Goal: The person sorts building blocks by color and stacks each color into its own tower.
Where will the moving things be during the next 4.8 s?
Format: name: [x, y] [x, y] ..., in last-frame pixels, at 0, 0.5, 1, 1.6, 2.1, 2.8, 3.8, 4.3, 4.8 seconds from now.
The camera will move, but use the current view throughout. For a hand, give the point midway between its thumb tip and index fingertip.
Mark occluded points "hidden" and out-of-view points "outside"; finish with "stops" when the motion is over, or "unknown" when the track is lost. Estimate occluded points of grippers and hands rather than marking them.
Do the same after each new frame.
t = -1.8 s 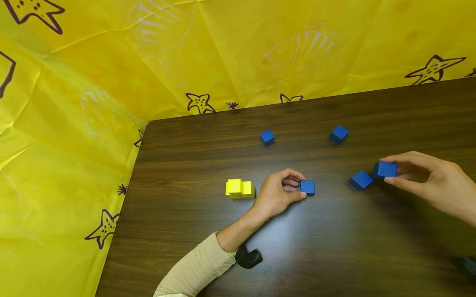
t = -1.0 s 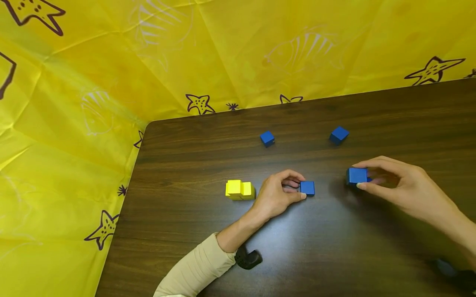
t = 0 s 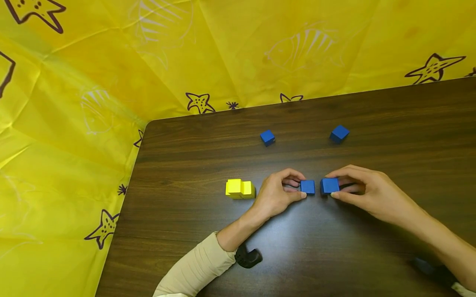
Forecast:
right hand: [330, 186] [325, 187] [322, 188] [321, 188] [320, 188] [320, 188] [341, 174] [357, 169] [366, 168]

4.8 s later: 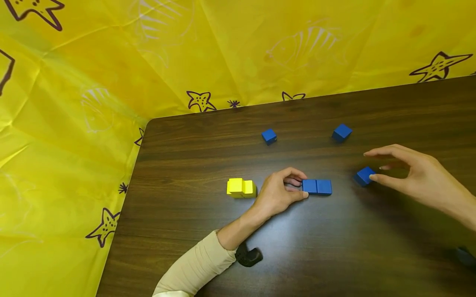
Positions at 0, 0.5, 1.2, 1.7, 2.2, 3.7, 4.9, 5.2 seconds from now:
blue cube block: [364, 177] [364, 177] [365, 176] [366, 176] [369, 174] [348, 173] [320, 175] [317, 179]
right hand: [369, 168] [370, 172] [369, 176] [367, 177] [369, 175] [346, 175] [321, 178] [318, 181]

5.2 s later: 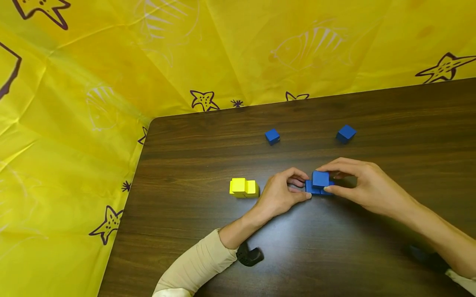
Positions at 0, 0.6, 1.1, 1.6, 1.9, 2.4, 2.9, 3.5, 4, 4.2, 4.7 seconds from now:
right hand: [321, 182] [318, 185] [316, 187] [317, 184] [325, 174] [343, 150] [350, 135] [352, 128] [348, 128] [347, 129] [344, 131]

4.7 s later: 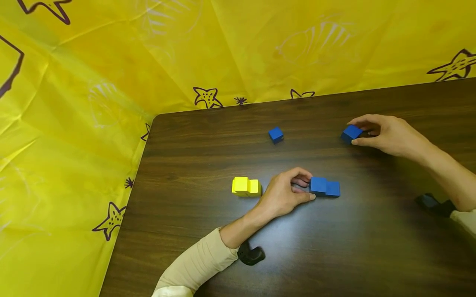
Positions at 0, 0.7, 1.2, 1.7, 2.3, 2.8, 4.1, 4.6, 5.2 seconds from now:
blue cube block: [352, 134] [349, 136] [354, 134] [356, 138] [351, 150] [349, 160] [339, 180] [336, 184] [336, 185]
right hand: [351, 131] [349, 135] [355, 134] [358, 137] [353, 150] [352, 161] [341, 182] [337, 187] [335, 190]

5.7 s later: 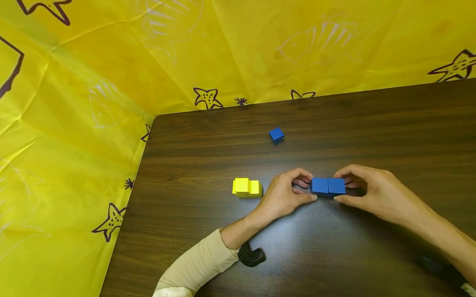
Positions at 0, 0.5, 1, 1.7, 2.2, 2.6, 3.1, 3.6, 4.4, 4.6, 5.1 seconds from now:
right hand: [334, 191] [333, 173] [328, 156] [317, 143] [308, 136] [301, 131] [294, 128] [284, 129] [276, 132] stops

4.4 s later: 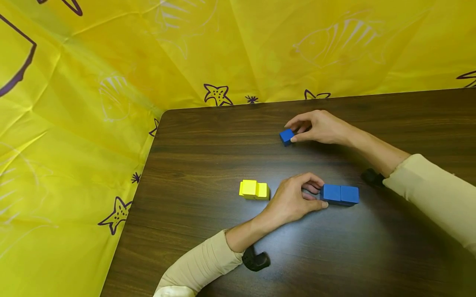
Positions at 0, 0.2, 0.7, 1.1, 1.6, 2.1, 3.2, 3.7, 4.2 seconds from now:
blue cube block: [287, 136] [287, 137] [288, 136] [292, 133] [302, 132] [316, 136] [349, 157] [350, 175] [348, 187]
right hand: [288, 133] [287, 134] [287, 133] [292, 130] [303, 130] [320, 133] [355, 158] [356, 177] [354, 191]

